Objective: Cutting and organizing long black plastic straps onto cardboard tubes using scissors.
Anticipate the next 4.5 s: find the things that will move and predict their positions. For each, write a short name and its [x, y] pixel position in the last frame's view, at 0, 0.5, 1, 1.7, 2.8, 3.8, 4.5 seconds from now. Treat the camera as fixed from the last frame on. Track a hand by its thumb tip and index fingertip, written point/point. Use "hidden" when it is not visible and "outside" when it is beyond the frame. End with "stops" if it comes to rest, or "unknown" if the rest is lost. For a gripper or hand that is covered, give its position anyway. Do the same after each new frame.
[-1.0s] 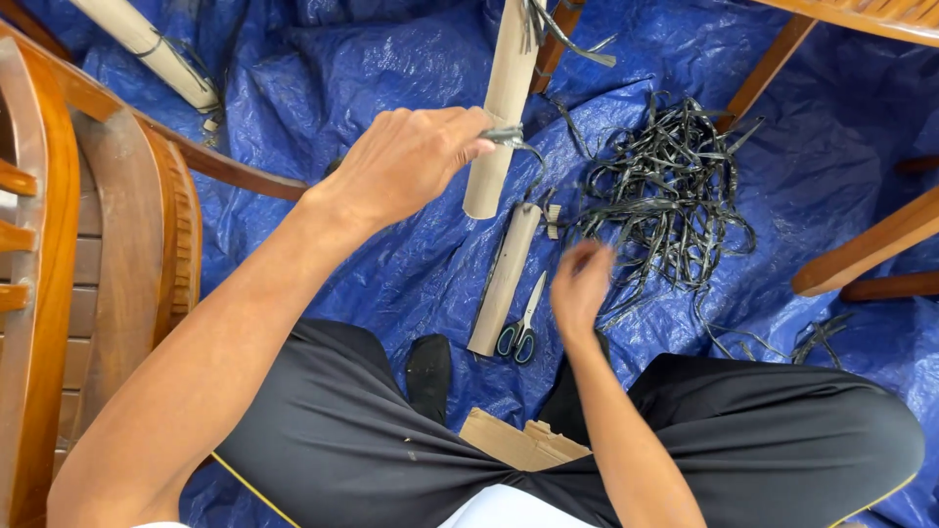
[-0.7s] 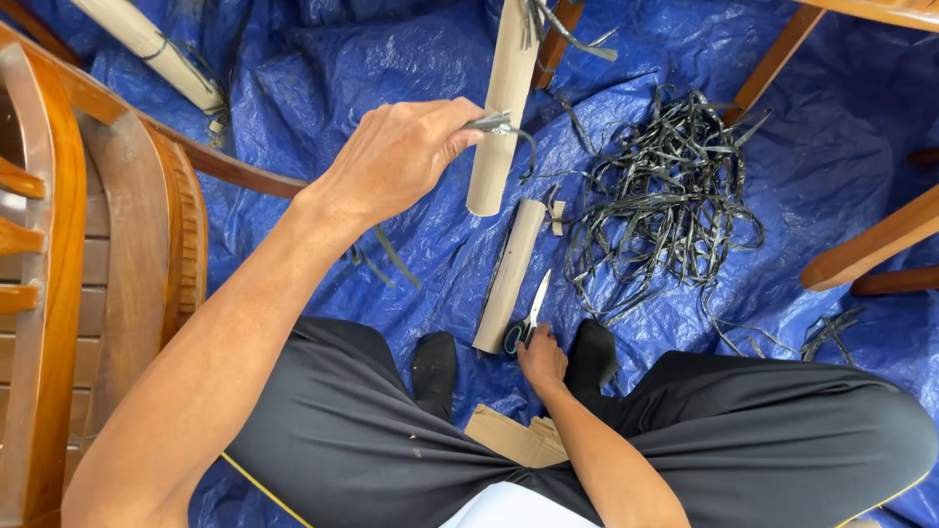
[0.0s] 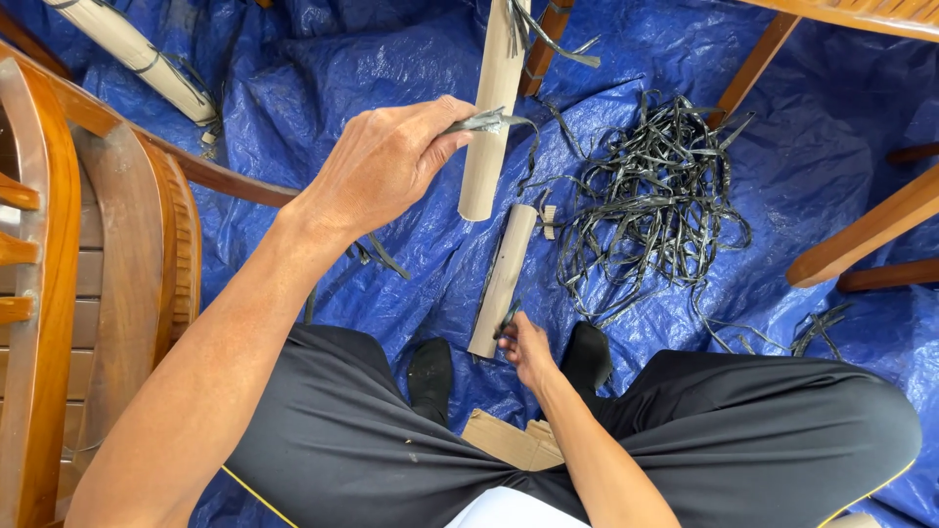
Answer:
scissors with black and teal handles: [509, 318] [507, 266] [514, 245] [530, 273] [528, 322] [446, 271] [446, 271]
bundle of black plastic straps: [472, 125] [464, 133] [445, 166] [412, 239] [299, 146] [343, 184] [425, 187]
left hand: [467, 139]/[471, 117] [462, 138]/[472, 115] [483, 178]/[483, 178] [487, 200]/[527, 188] outside/[154, 32] outside/[284, 30] [476, 90]/[478, 100]
right hand: [510, 319]/[509, 324] [515, 319]/[480, 273] [534, 295]/[472, 269] [572, 342]/[481, 307] [523, 343]/[533, 336] unknown

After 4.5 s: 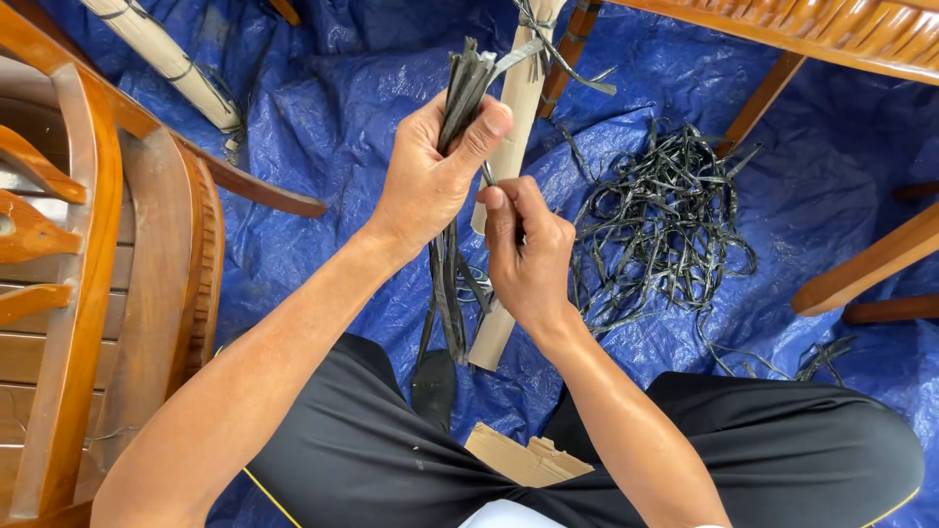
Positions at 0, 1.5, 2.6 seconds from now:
bundle of black plastic straps: [448, 205] [445, 181] [428, 242]
left hand: [504, 119]/[503, 127] [349, 21]/[362, 79] [549, 194]/[527, 152]
right hand: [490, 191]/[487, 201] [477, 202]/[467, 244] [550, 166]/[553, 190]

